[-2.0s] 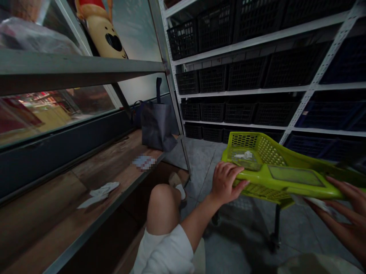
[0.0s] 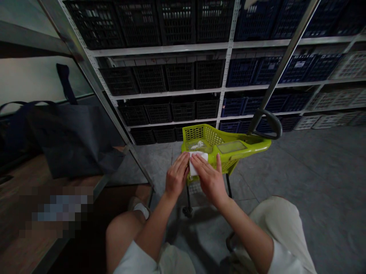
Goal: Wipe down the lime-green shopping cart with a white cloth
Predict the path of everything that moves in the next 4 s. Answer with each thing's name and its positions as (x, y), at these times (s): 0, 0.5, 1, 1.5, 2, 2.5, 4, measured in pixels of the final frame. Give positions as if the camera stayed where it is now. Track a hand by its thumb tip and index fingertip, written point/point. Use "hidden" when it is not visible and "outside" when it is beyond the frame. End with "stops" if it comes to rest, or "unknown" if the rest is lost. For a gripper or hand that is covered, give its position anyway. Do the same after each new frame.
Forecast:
folded white cloth: (198, 164) (196, 162) (201, 162) (210, 159) (213, 160) (196, 162) (243, 151)
left hand: (189, 167)/(191, 154) (188, 167)/(191, 154) (189, 166)/(191, 154) (190, 166)/(192, 154) (190, 165)/(192, 153) (187, 166)/(190, 153) (203, 171)/(206, 153)
right hand: (203, 171)/(191, 158) (199, 172)/(188, 156) (204, 173)/(194, 156) (210, 170)/(202, 154) (213, 170)/(205, 155) (200, 171)/(190, 157) (239, 162)/(233, 148)

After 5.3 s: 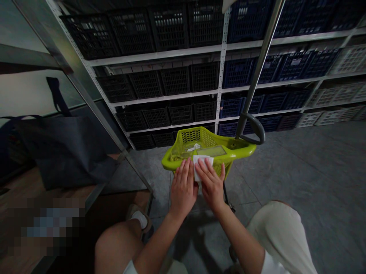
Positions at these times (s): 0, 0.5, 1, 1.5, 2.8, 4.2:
folded white cloth: (203, 167) (208, 167) (205, 168) (218, 160) (202, 163) (227, 163)
right hand: (207, 176)/(198, 163) (211, 177)/(204, 164) (208, 179)/(200, 166) (218, 172)/(212, 158) (206, 174)/(194, 161) (223, 175)/(219, 161)

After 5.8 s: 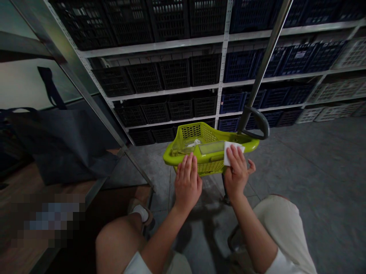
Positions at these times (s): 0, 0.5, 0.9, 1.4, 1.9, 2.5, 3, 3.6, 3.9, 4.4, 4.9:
folded white cloth: (233, 153) (237, 150) (216, 155) (206, 159) (206, 162) (212, 161) (208, 161) (212, 155) (219, 154) (229, 148) (234, 147)
right hand: (230, 165)/(224, 148) (234, 161)/(228, 146) (221, 165)/(210, 152) (213, 169)/(201, 156) (211, 172)/(202, 161) (214, 171)/(207, 161) (211, 171)/(202, 160) (218, 167)/(207, 154) (219, 164)/(210, 150) (228, 159)/(218, 146) (235, 159)/(225, 146)

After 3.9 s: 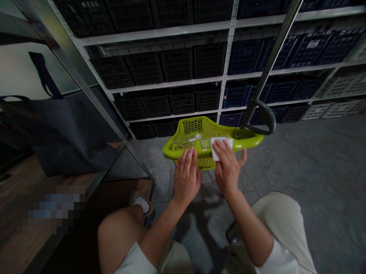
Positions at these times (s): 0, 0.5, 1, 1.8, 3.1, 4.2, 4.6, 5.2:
folded white cloth: (221, 148) (232, 143) (237, 142) (208, 153) (214, 156) (206, 156) (228, 147) (207, 151)
right hand: (221, 159)/(212, 145) (231, 154)/(221, 141) (238, 154)/(228, 141) (211, 167)/(202, 150) (218, 167)/(208, 158) (207, 167)/(199, 154) (225, 160)/(220, 144) (207, 163)/(197, 150)

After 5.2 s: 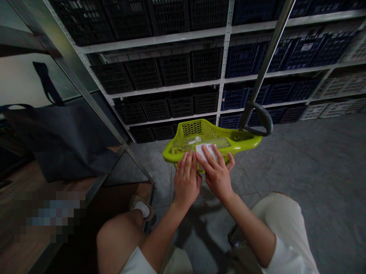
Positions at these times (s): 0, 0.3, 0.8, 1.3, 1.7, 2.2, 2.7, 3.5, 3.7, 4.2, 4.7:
folded white cloth: (206, 154) (207, 155) (237, 148) (217, 154) (216, 152) (230, 151) (213, 154) (239, 149) (228, 152) (236, 154) (218, 156)
right hand: (205, 166)/(195, 153) (206, 165)/(195, 154) (234, 161)/(229, 143) (219, 166)/(210, 150) (215, 165)/(208, 148) (231, 163)/(224, 146) (216, 166)/(207, 150) (237, 162)/(232, 145) (226, 165)/(220, 147) (233, 166)/(230, 149) (221, 168)/(214, 154)

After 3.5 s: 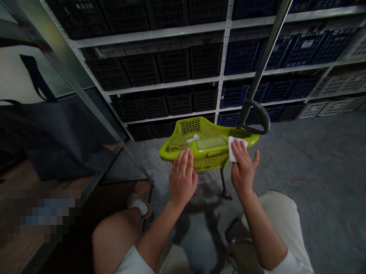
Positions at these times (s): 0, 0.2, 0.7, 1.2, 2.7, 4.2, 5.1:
lime-green shopping cart: (203, 146) (203, 146) (203, 146) (203, 146) (203, 147) (201, 148) (196, 149)
folded white cloth: (237, 148) (225, 151) (233, 152) (216, 155) (235, 152) (235, 149) (239, 151)
left hand: (191, 170)/(193, 152) (193, 170)/(193, 152) (192, 170)/(193, 152) (192, 170)/(193, 152) (192, 171)/(193, 152) (184, 171)/(188, 154) (208, 166)/(213, 146)
right hand: (235, 161)/(229, 143) (223, 164)/(218, 146) (231, 165)/(227, 148) (218, 167)/(211, 153) (233, 164)/(230, 149) (236, 161)/(229, 144) (237, 163)/(230, 144)

